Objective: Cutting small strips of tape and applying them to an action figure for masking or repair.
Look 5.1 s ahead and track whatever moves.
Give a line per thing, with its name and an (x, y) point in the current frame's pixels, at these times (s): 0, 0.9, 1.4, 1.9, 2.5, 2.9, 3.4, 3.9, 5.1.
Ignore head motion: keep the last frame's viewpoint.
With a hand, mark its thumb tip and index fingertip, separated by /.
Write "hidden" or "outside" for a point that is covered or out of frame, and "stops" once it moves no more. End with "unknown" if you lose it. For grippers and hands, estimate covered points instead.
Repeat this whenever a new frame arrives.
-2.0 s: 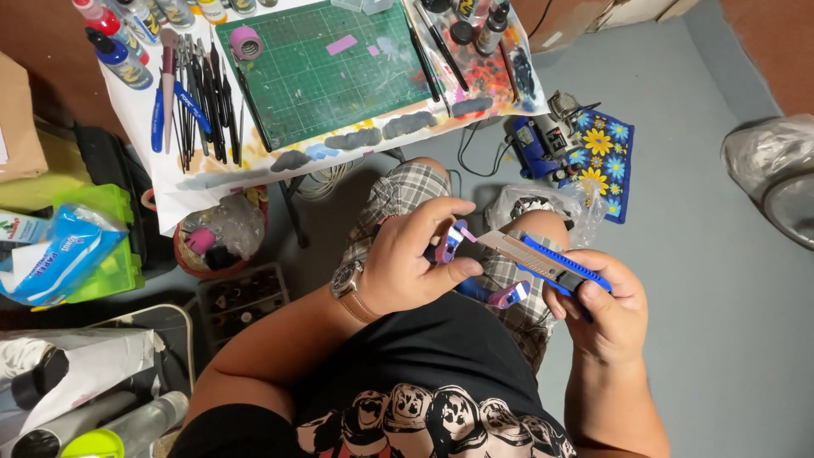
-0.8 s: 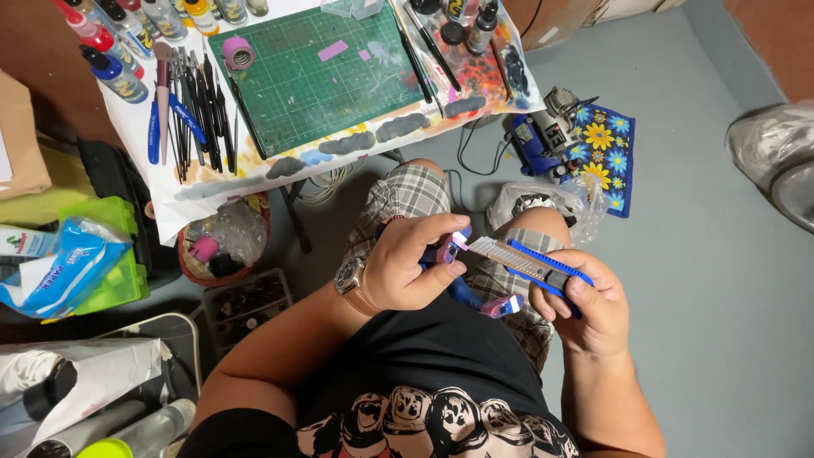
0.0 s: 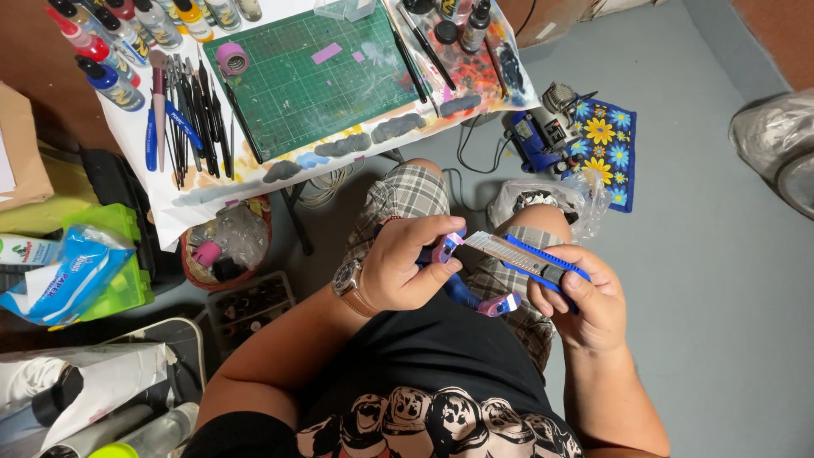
left hand: (456, 258)/(463, 218) (457, 257)/(466, 225) (456, 257)/(464, 225) (457, 259)/(463, 225) (457, 259)/(462, 228) (456, 260)/(461, 232) (454, 260)/(461, 236) stops

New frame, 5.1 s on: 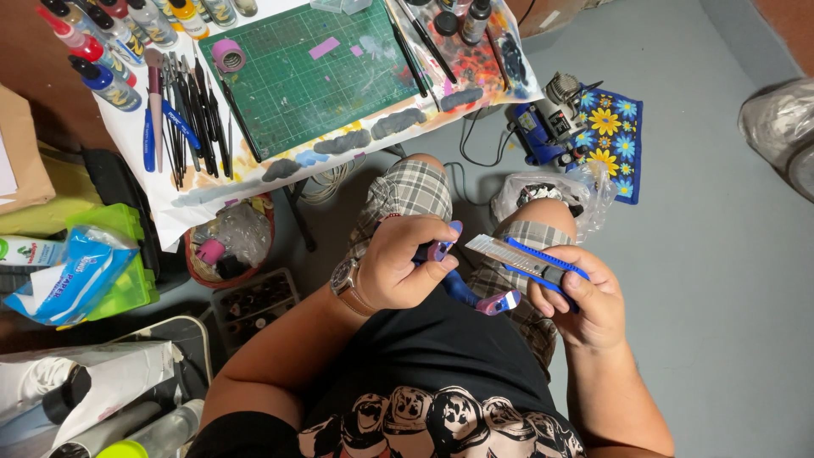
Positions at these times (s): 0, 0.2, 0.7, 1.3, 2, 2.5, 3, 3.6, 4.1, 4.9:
blue utility knife: (533, 263) (569, 257) (611, 209) (521, 216) (549, 206) (507, 194) (536, 208) (523, 224) (516, 227) (504, 205)
small pink tape piece: (444, 246) (447, 244) (461, 244) (464, 244) (468, 246) (466, 254) (469, 241) (461, 233) (462, 237) (452, 218)
left hand: (454, 254)/(456, 236) (454, 256)/(459, 227) (464, 266)/(454, 232) (466, 268)/(446, 248) (469, 266)/(445, 250) (472, 269)/(452, 248) (465, 257)/(464, 231) (456, 244)/(455, 226) (457, 246)/(450, 229) (440, 229)/(438, 212)
right hand: (571, 281)/(545, 254) (594, 281)/(570, 245) (539, 261)/(553, 229) (459, 256)/(480, 222) (477, 244)/(500, 222) (463, 237)/(481, 218) (473, 247)/(498, 225) (459, 244)/(487, 227) (458, 250)/(485, 231) (441, 230)/(471, 207)

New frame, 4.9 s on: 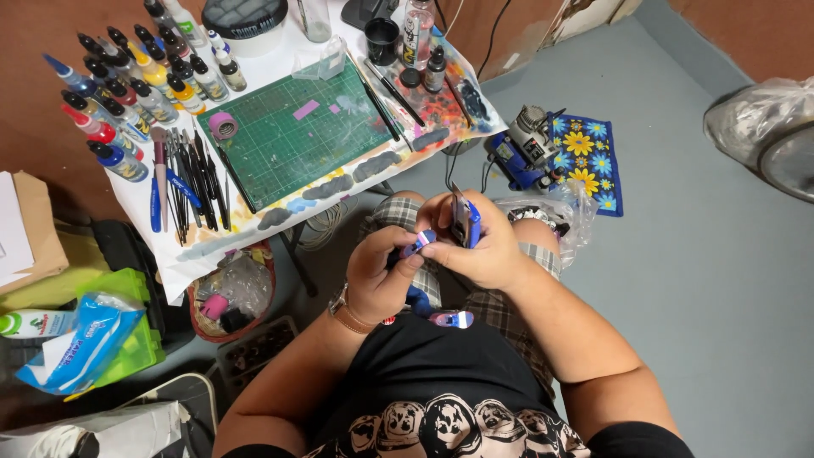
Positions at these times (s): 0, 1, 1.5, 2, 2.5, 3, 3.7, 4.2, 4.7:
blue utility knife: (466, 221) (479, 259) (487, 253) (496, 246) (498, 243) (491, 245) (519, 215) (524, 203) (504, 220)
right hand: (414, 250)/(438, 226) (433, 252)/(453, 254) (437, 249)/(456, 248) (444, 250)/(463, 245) (444, 252)/(463, 247) (443, 254)/(461, 246) (468, 232)/(486, 221) (472, 227)/(491, 215) (448, 244)/(476, 227)

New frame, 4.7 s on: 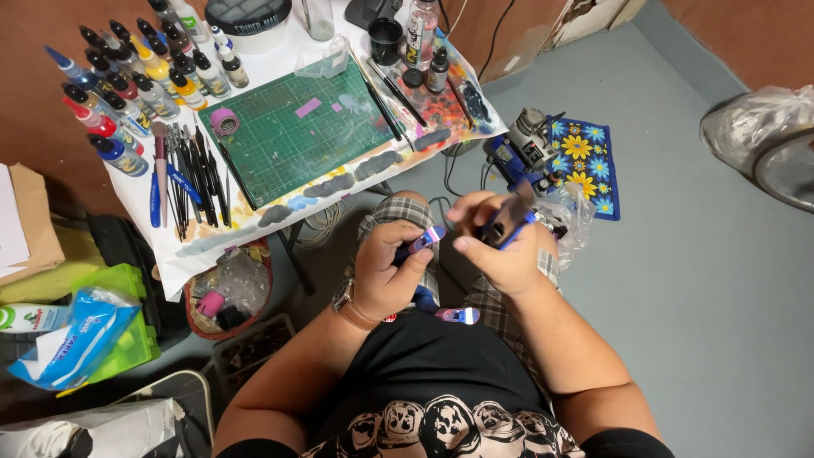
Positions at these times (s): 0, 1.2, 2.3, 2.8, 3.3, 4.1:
blue utility knife: (509, 219) (419, 142) (338, 135) (333, 135) (334, 134) (334, 125)
Spider-Man action figure: (421, 290) (367, 287) (340, 291) (329, 290) (334, 289) (329, 294)
small pink tape piece: (432, 235) (379, 231) (357, 242) (343, 242) stops
left hand: (425, 247)/(416, 230) (375, 240)/(365, 236) (345, 264)/(352, 256) (329, 264)/(340, 254) (336, 261)/(342, 251) (332, 260)/(335, 248)
right hand: (453, 241)/(481, 225) (417, 170)/(416, 153) (347, 137)/(344, 127) (340, 136)/(337, 128) (344, 138)/(340, 129) (344, 133)/(341, 120)

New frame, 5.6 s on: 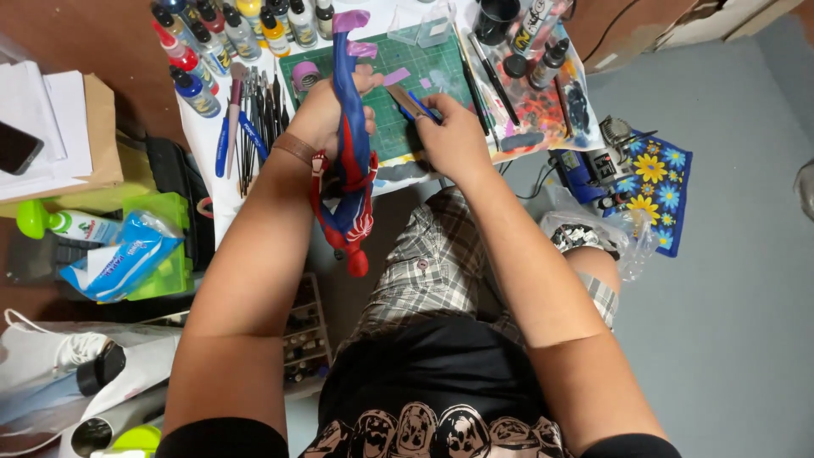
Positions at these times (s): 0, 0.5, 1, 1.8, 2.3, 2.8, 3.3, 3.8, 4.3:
blue utility knife: (413, 107) (413, 104) (413, 104) (420, 102) (414, 101) (413, 99) (563, 148) (626, 282) (611, 342)
Spider-Man action figure: (352, 159) (352, 154) (354, 155) (348, 156) (352, 145) (351, 144) (417, 221) (491, 305) (499, 339)
small pink tape piece: hidden hidden hidden hidden (387, 77) (388, 74) (466, 139) (573, 227) (529, 325)
left hand: (374, 76)/(375, 73) (376, 79)/(376, 82) (377, 79)/(381, 83) (374, 74)/(372, 66) (375, 73)/(375, 78) (378, 72)/(377, 73) (445, 154)/(449, 138) (501, 273)/(497, 276) (497, 341)/(485, 346)
right hand: (423, 118)/(417, 111) (421, 116)/(415, 111) (421, 117)/(415, 105) (432, 114)/(424, 106) (425, 115)/(416, 108) (419, 113)/(413, 101) (572, 164)/(575, 135) (646, 310)/(644, 273) (640, 368)/(637, 330)

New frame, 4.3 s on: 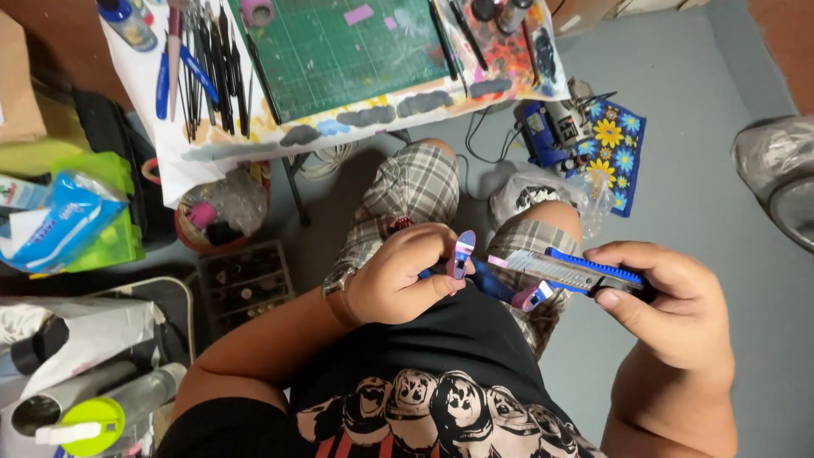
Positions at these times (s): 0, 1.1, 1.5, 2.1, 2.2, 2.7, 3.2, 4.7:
blue utility knife: (575, 272) (554, 284) (553, 285) (551, 282) stops
small pink tape piece: (497, 261) (469, 271) (467, 273) stops
left hand: (467, 273)/(455, 278) (483, 300)/(483, 231) (456, 270)/(494, 232) (456, 261)/(495, 226) (456, 262)/(495, 226) (455, 259)/(496, 229) stops
right hand: (601, 294)/(599, 258) (583, 307)/(577, 272) (584, 309)/(576, 274) (580, 306)/(573, 271) stops

